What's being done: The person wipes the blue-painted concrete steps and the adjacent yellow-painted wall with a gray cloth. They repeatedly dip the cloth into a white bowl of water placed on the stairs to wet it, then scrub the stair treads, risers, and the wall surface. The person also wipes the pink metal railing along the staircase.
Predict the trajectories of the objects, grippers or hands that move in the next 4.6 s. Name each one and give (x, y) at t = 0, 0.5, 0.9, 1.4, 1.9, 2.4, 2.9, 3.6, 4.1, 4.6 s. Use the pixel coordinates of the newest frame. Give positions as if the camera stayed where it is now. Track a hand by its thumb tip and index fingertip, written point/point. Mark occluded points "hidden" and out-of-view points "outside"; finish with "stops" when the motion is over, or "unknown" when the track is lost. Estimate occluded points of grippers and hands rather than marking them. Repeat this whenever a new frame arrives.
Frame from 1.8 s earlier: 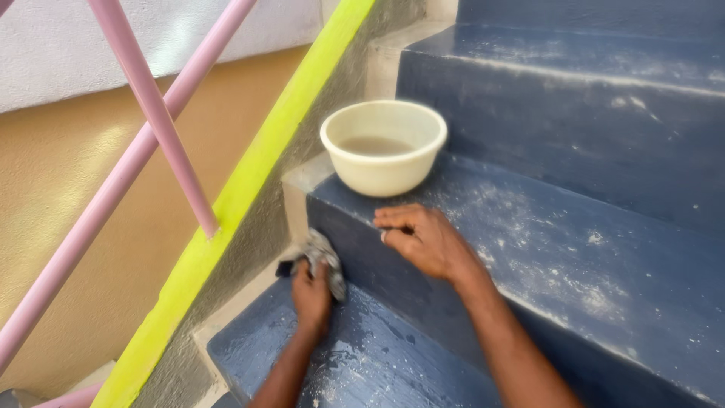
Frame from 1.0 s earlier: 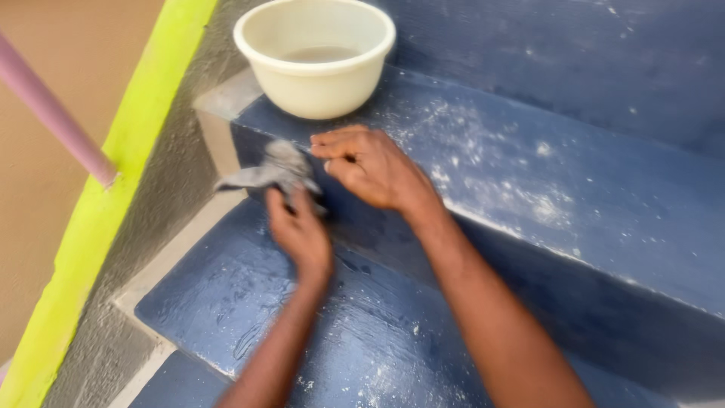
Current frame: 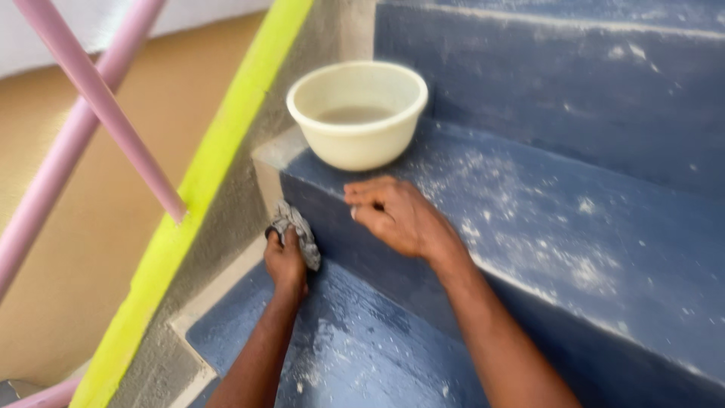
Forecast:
gray cloth: (294, 232) (340, 269) (342, 263) (468, 294) (490, 310) (440, 301) (426, 329) (418, 356) (415, 367) (416, 354)
left hand: (293, 231)/(294, 233) (329, 260)/(334, 261) (328, 250)/(348, 249) (340, 265)/(334, 227) (353, 285)/(362, 236) (318, 281)/(335, 270) (327, 288)/(344, 275) (366, 377)/(367, 340) (349, 390)/(355, 354) outside/(385, 387)
right hand: (358, 220)/(348, 205) (342, 227)/(343, 205) (316, 324)/(319, 231) (446, 272)/(461, 254) (462, 283)/(485, 262) (434, 312)/(407, 289) (447, 338)/(414, 311) (439, 384)/(406, 357) (428, 383)/(403, 373) (410, 388)/(406, 353)

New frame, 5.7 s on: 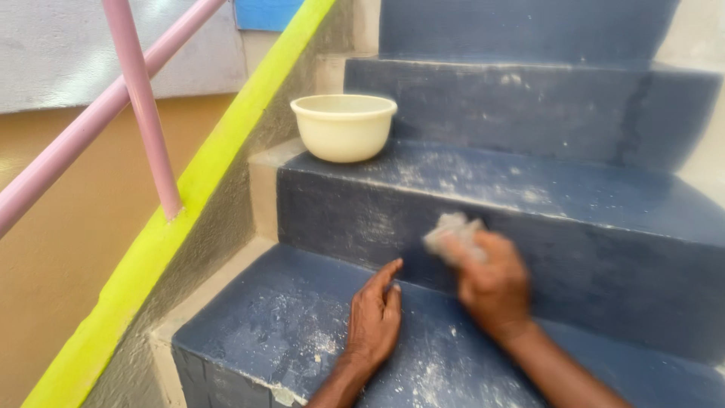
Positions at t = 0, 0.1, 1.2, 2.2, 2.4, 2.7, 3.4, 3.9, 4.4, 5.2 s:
gray cloth: (455, 239) (399, 260) (412, 274) (446, 310) (468, 289) (531, 265) (474, 272) (485, 287) (514, 311) (693, 322)
left hand: (390, 287)/(393, 266) (385, 273)/(389, 261) (389, 254)/(396, 269) (428, 277)/(418, 284) (445, 295)/(435, 275) (434, 290)/(422, 277) (444, 280)/(432, 268) (444, 280)/(440, 276) (449, 287)/(436, 283) (467, 312)/(447, 300)
right hand: (457, 260)/(437, 245) (425, 276)/(404, 265) (453, 273)/(430, 267) (448, 327)/(445, 296) (480, 300)/(470, 276) (530, 269)/(528, 254) (481, 286)/(476, 272) (492, 284)/(487, 282) (536, 312)/(518, 305) (664, 323)/(659, 320)

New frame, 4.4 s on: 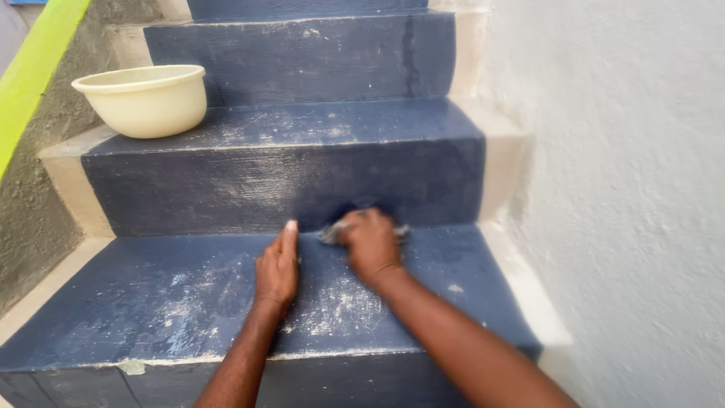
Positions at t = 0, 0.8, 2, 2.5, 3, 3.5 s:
gray cloth: (353, 229) (462, 199) (484, 188) (374, 233) (254, 243) (108, 247)
left hand: (291, 224)/(291, 228) (307, 238)/(303, 238) (380, 258)/(370, 242) (366, 255)/(359, 246) (205, 256)/(201, 244) (34, 279)/(22, 274)
right hand: (369, 225)/(356, 224) (448, 206)/(444, 204) (459, 193)/(510, 170) (387, 235)/(385, 224) (242, 250)/(257, 249) (79, 254)/(98, 250)

